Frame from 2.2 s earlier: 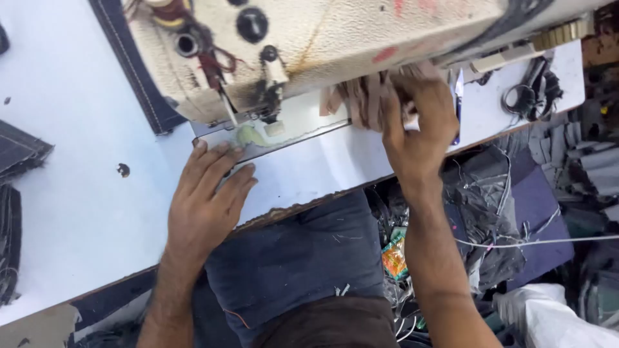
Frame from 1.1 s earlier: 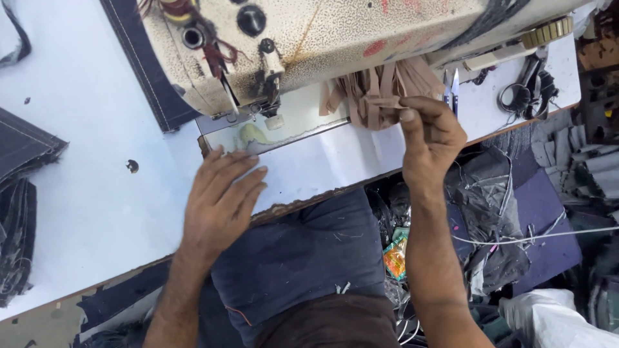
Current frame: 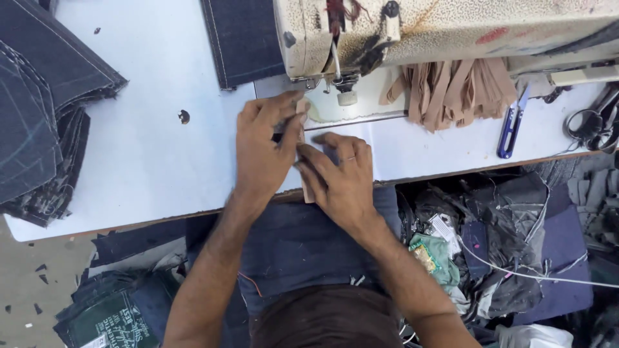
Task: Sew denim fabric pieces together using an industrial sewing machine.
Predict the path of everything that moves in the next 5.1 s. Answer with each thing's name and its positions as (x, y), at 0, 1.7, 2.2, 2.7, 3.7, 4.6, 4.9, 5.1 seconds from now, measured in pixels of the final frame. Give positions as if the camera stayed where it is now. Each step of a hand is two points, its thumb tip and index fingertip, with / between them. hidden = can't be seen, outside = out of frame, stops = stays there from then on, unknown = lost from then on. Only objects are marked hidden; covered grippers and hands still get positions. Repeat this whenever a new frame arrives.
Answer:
tan fabric strip: (303, 155) (296, 148) (296, 148) (298, 143) (296, 106) (302, 116) (303, 120) (304, 122)
denim pocket piece: (21, 130) (21, 130) hidden hidden (260, 182) (288, 173) (286, 169) (284, 178)
right hand: (303, 167)/(308, 147) (296, 161)/(299, 121) (297, 166)/(297, 126) (294, 161)/(296, 124) (311, 178)/(298, 128) (295, 180)/(300, 137) (297, 181)/(300, 140) (296, 185)/(297, 143)

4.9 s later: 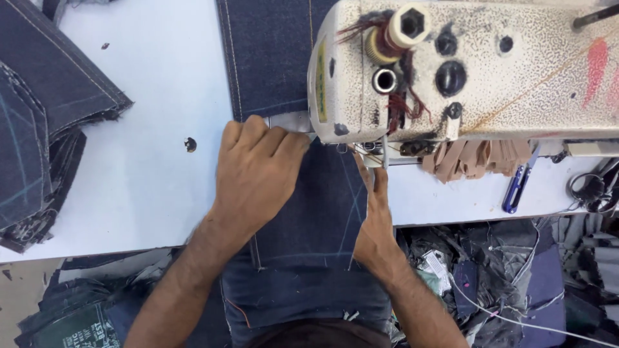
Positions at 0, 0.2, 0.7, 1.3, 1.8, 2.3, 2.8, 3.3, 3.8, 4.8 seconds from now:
denim pocket piece: (309, 205) (308, 215) (319, 198) (316, 203) (312, 201) (315, 205) (313, 203) (313, 198) (308, 194) (311, 176)
left hand: (305, 146)/(300, 138) (316, 181)/(305, 170) (322, 149)/(314, 140) (314, 148)/(311, 141) (311, 148)/(308, 137) (310, 146)/(309, 135) (308, 145)/(305, 121) (312, 161)/(316, 140) (319, 173)/(316, 140) (319, 150)/(316, 126)
right hand: (314, 210)/(322, 169) (312, 213)/(317, 170) (318, 204)/(320, 166) (324, 205)/(322, 170) (323, 206)/(324, 169) (324, 205)/(323, 173) (319, 207)/(321, 168) (316, 214)/(322, 167) (323, 186)/(327, 152) (325, 164)/(333, 131)

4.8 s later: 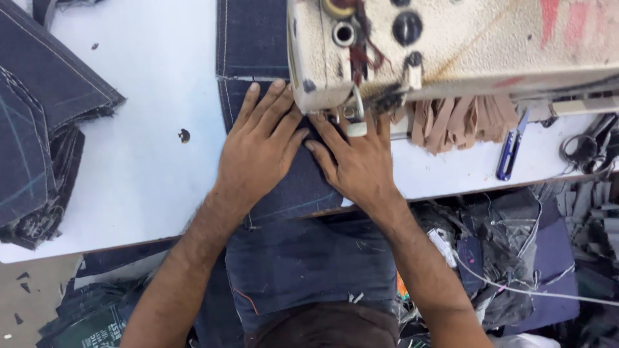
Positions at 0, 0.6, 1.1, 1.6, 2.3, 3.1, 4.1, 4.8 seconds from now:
denim pocket piece: (298, 159) (281, 154) (279, 152) (279, 150) (282, 152) (278, 145) (258, 98) (248, 49)
left hand: (304, 134)/(299, 110) (292, 215)/(298, 201) (297, 219)/(297, 209) (296, 222)/(297, 208) (294, 220)/(294, 209) (296, 216)/(298, 203) (288, 170)/(291, 157) (274, 108)/(273, 94)
right hand: (311, 147)/(316, 114) (332, 211)/(328, 198) (311, 231)/(311, 218) (311, 226)/(315, 218) (313, 224)/(314, 218) (316, 223)/(316, 201) (306, 187)/(308, 157) (306, 135)/(311, 108)

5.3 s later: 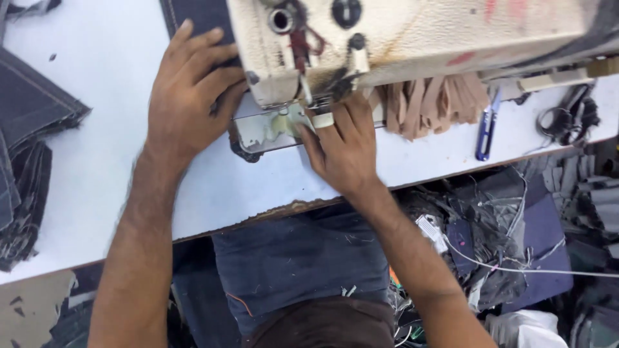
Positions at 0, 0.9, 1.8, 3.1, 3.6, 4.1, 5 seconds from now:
denim pocket piece: (205, 19) (200, 39) stops
tan fabric strip: hidden hidden (309, 177) (278, 187) (273, 168) (277, 159) (279, 161)
denim pocket piece: (7, 184) (7, 184) (7, 184) outside hidden hidden (223, 188)
left hand: (248, 90)/(243, 81) (265, 141)/(263, 138) (302, 168)/(302, 159) outside unknown
right hand: (300, 128)/(307, 109) (376, 109)/(368, 101) (315, 185)/(314, 169) (270, 175)/(268, 143) (268, 166)/(263, 136) (275, 162)/(270, 129) (289, 163)/(269, 130)

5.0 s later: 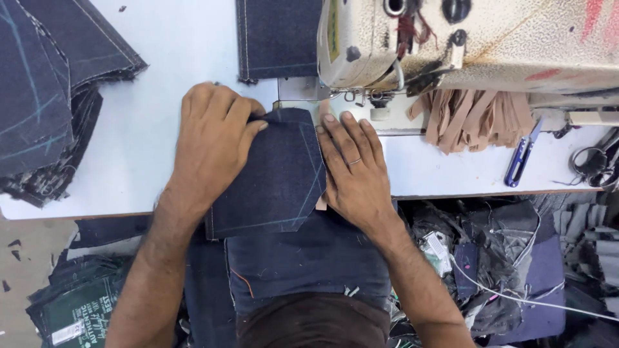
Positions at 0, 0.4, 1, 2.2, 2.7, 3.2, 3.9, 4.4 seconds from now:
tan fabric strip: (322, 159) (319, 119) hidden hidden hidden hidden hidden hidden
denim pocket piece: (266, 176) (280, 192) (306, 168) (307, 168) (309, 166) (312, 159) (311, 145) (297, 125)
left hand: (264, 127)/(256, 108) (270, 200)/(271, 168) (314, 120)/(316, 108) (310, 101)/(309, 93) (307, 130)/(315, 112) (318, 141)/(318, 111) (318, 119)/(315, 102) (305, 217)/(315, 174)
right hand: (330, 163)/(321, 129) (319, 173)/(316, 134) (314, 180)/(324, 140) (318, 182)/(323, 152) (316, 181)/(323, 144) (338, 159)/(343, 129) (329, 137)/(335, 111) (343, 187)/(336, 172)

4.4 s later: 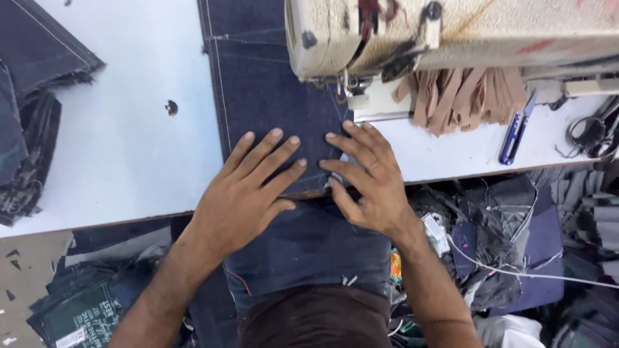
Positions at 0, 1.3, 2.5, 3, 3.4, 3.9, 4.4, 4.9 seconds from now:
denim pocket piece: (280, 111) (286, 122) (283, 121) (280, 121) (282, 119) (286, 121) (273, 101) (256, 57)
left hand: (295, 210)/(302, 163) (303, 201)/(309, 185) (290, 194)/(294, 181) (292, 194)/(298, 183) (289, 194)/(298, 181) (298, 198)/(299, 184) (296, 182)/(299, 168) (283, 125)/(286, 117)
right hand: (334, 176)/(325, 160) (307, 209)/(310, 192) (308, 204)/(312, 195) (325, 192)/(330, 179) (328, 189)/(319, 178) (320, 207)/(319, 185) (315, 199)/(318, 165) (303, 152)/(312, 122)

